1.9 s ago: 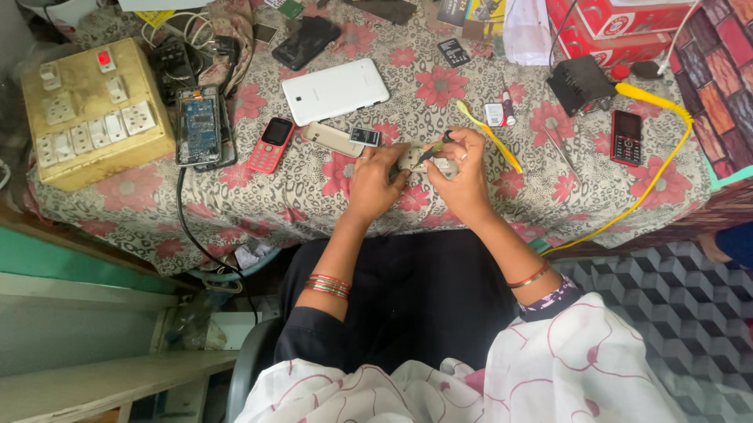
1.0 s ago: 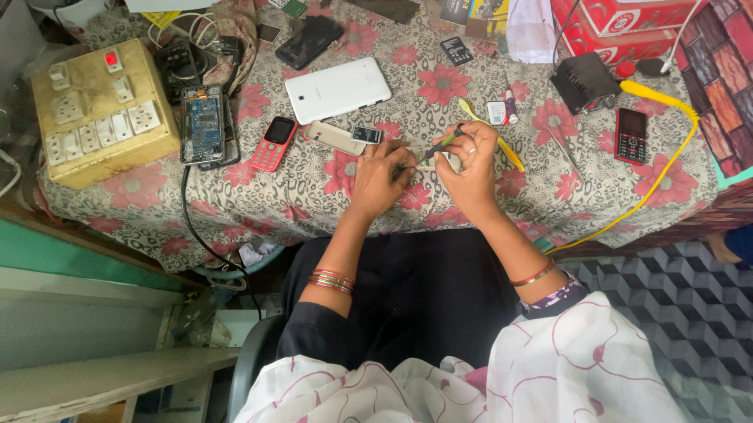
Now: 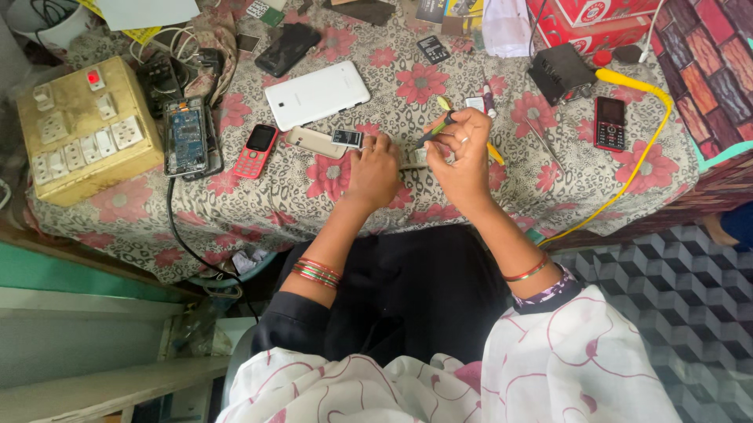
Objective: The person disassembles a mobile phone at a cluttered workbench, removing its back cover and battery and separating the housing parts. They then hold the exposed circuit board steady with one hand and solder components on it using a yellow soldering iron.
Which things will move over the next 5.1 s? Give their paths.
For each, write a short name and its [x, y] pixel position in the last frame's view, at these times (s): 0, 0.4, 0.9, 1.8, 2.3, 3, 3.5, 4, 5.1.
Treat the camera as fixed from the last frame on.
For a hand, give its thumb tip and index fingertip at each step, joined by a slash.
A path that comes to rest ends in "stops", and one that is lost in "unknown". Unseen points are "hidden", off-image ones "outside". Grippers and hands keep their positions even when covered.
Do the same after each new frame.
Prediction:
black and green screwdriver: [437, 129] [416, 150] [401, 161] [399, 161] [400, 160] [399, 162] [400, 166] [400, 169] [391, 182]
beige inner phone frame: [414, 156] [401, 165] [386, 175] [384, 174] [386, 174] [383, 175] [383, 178] [383, 181] [383, 193]
left hand: [395, 180]/[391, 153] [392, 181]/[387, 151] [381, 189]/[375, 160] [379, 188]/[376, 164] [379, 188]/[375, 164] [378, 188]/[374, 164] [377, 192]/[373, 167] [376, 195]/[374, 171] [374, 205]/[372, 194]
right hand: [426, 145]/[454, 114] [411, 163]/[428, 136] [396, 174]/[413, 148] [394, 174]/[411, 147] [391, 174]/[413, 148] [392, 174]/[414, 149] [397, 177]/[415, 156] [398, 180]/[414, 159] [389, 190]/[402, 171]

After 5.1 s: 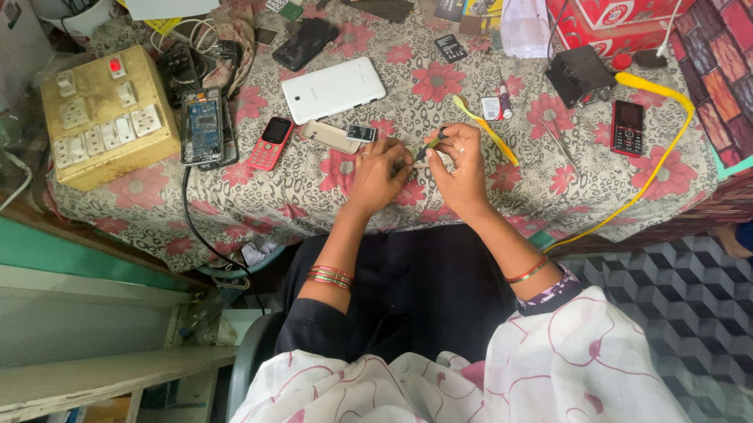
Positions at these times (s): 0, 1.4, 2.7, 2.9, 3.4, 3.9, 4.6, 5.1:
black and green screwdriver: [432, 143] [494, 125] [503, 137] [504, 135] [499, 139] [499, 135] [491, 136] [499, 123]
beige inner phone frame: [421, 157] [466, 153] [472, 158] [465, 154] [456, 158] [455, 156] [451, 155] [441, 150]
left hand: [408, 172]/[407, 161] [432, 165]/[432, 153] [440, 165]/[441, 153] [437, 156]/[431, 145] [411, 166]/[398, 165] [398, 159]/[394, 156] [432, 174]/[422, 139] [424, 168]/[415, 139]
right hand: [429, 153]/[445, 131] [484, 129]/[513, 107] [496, 139]/[520, 117] [498, 137]/[522, 115] [496, 140]/[520, 118] [494, 140]/[518, 115] [485, 139]/[510, 113] [498, 127]/[520, 106]

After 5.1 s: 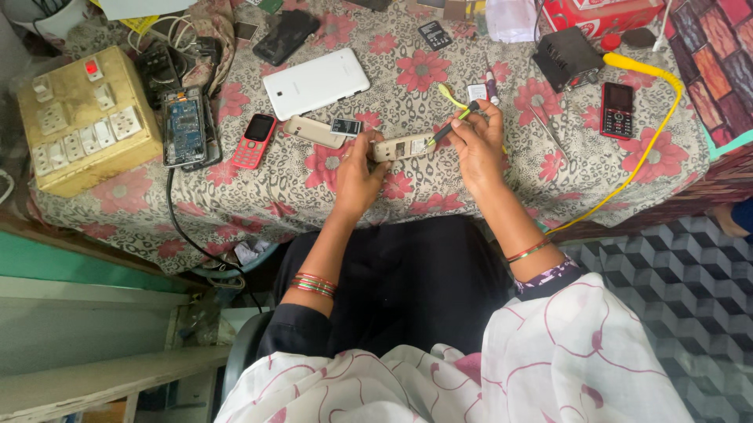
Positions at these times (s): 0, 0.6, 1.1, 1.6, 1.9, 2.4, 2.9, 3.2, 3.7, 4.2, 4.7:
black and green screwdriver: [456, 120] [451, 125] [453, 125] [453, 125] [451, 126] [452, 126] [444, 121] [430, 131] [405, 151] stops
beige inner phone frame: [405, 147] [400, 145] [398, 143] [398, 146] [397, 147] [398, 145] [397, 143] [396, 150] [373, 202] [358, 224] [365, 242]
gold phone front housing with keypad: hidden hidden hidden hidden hidden hidden hidden [395, 157] [370, 202] [357, 223] [361, 241]
left hand: [389, 164]/[379, 138] [378, 161]/[375, 131] [377, 158]/[372, 126] [376, 162]/[374, 133] [374, 161]/[375, 132] [372, 166]/[374, 128] [383, 162]/[373, 131] [379, 158]/[375, 132] [367, 205]/[364, 173] [352, 231]/[354, 187] [354, 250]/[355, 207]
right hand: [457, 123]/[477, 103] [452, 127]/[469, 106] [459, 124]/[475, 107] [456, 124]/[473, 111] [454, 124]/[473, 111] [454, 125]/[473, 111] [450, 123]/[466, 124] [404, 167]/[405, 130] [376, 235]/[377, 200] [358, 259]/[361, 212] [362, 273]/[361, 217]

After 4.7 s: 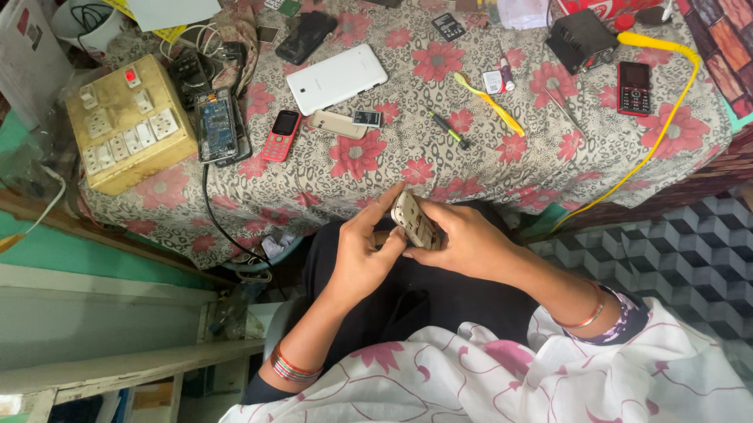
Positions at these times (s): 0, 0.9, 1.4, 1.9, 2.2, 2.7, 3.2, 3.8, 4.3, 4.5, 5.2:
beige inner phone frame: [416, 220] [418, 207] [422, 190] [428, 165] [417, 144] [426, 128] stops
gold phone front housing with keypad: [406, 222] [399, 225] [393, 214] [394, 213] [401, 219] [404, 221] [412, 229] [418, 236] [416, 231] stops
phone circuit board with screen: hidden [399, 224] [392, 213] [394, 212] [400, 218] [403, 219] [410, 226] [417, 233] [414, 213] [423, 212] [452, 184]
left hand: [399, 232]/[399, 185] [373, 211]/[389, 187] [366, 201]/[370, 174] [367, 203]/[375, 177] [376, 209]/[383, 184] [380, 212]/[386, 185] [392, 220]/[395, 193] [396, 221]/[402, 198] [390, 214]/[399, 194] stops
right hand: [408, 257]/[405, 196] [423, 213]/[405, 214] [430, 191]/[414, 192] [441, 199]/[422, 180] [428, 168]/[421, 147] [408, 192]/[410, 183] [407, 216]/[401, 208] [411, 219]/[412, 210] [419, 205]/[419, 196] [425, 195]/[425, 187] [448, 164]/[444, 165]

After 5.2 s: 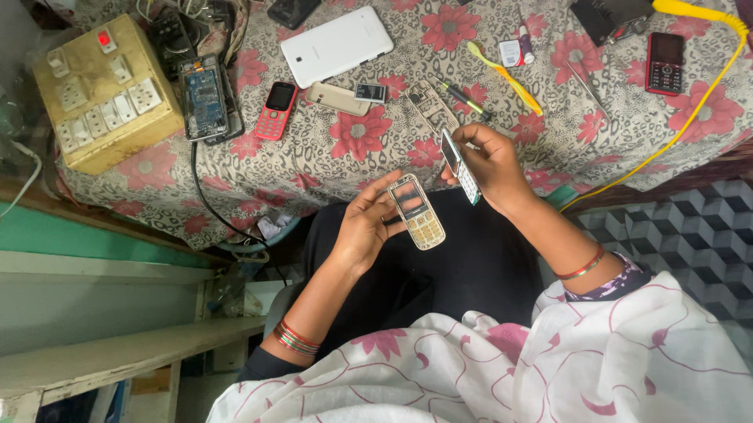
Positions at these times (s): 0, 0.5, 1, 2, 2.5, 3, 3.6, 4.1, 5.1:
gold phone front housing with keypad: [416, 213] [405, 221] [389, 116] [324, 87] stops
phone circuit board with screen: [460, 167] [471, 163] [492, 141] [513, 135] [494, 133] [463, 124] [460, 123] [457, 130] [457, 133]
left hand: [390, 197]/[399, 173] [401, 206]/[396, 183] [377, 102]/[382, 79] [512, 138]/[489, 110] [471, 122]/[475, 129] [435, 115]/[443, 112] [445, 134]/[439, 94] [436, 130]/[430, 93] [446, 133]/[438, 92]
right hand: [456, 144]/[451, 146] [459, 143]/[452, 143] [483, 125]/[475, 121] [501, 114]/[478, 112] [514, 107]/[483, 119] [511, 126]/[495, 104] [506, 132]/[496, 112] [500, 141]/[492, 124] [496, 146]/[490, 128]

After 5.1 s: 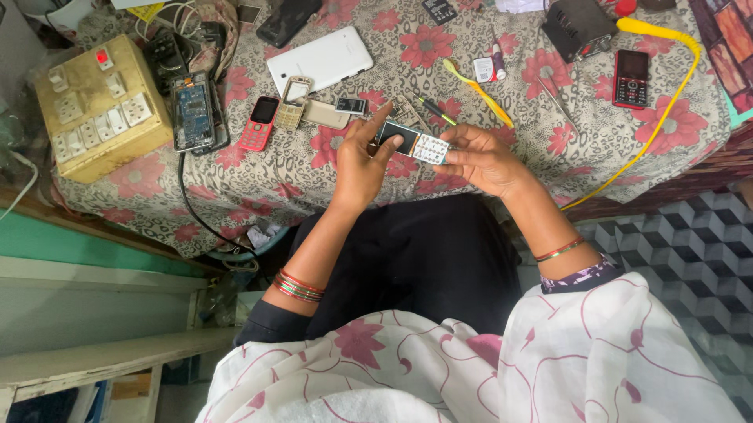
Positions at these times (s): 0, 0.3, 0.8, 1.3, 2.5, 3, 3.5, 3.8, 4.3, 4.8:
black and green screwdriver: [438, 112] [438, 112] [438, 112] [438, 112] [438, 112] [438, 112] [438, 112] [435, 110] [439, 93] [422, 102]
beige inner phone frame: [407, 113] [407, 113] [401, 114] [397, 115] [377, 100] stops
phone circuit board with screen: [414, 143] [413, 144] [420, 117] [428, 104] [426, 106] [414, 113] [407, 120] [404, 122] [401, 106] [399, 107]
left hand: [400, 142]/[390, 103] [385, 131]/[386, 104] [393, 142]/[386, 114] [411, 153]/[414, 135] unknown
right hand: [452, 155]/[445, 139] [450, 154]/[443, 134] [454, 135]/[451, 118] [454, 130]/[455, 113] [450, 129]/[451, 111] [427, 150]/[412, 129] [420, 160]/[402, 143] [451, 124]/[448, 109] [452, 105]/[455, 93] [428, 110]/[437, 97]

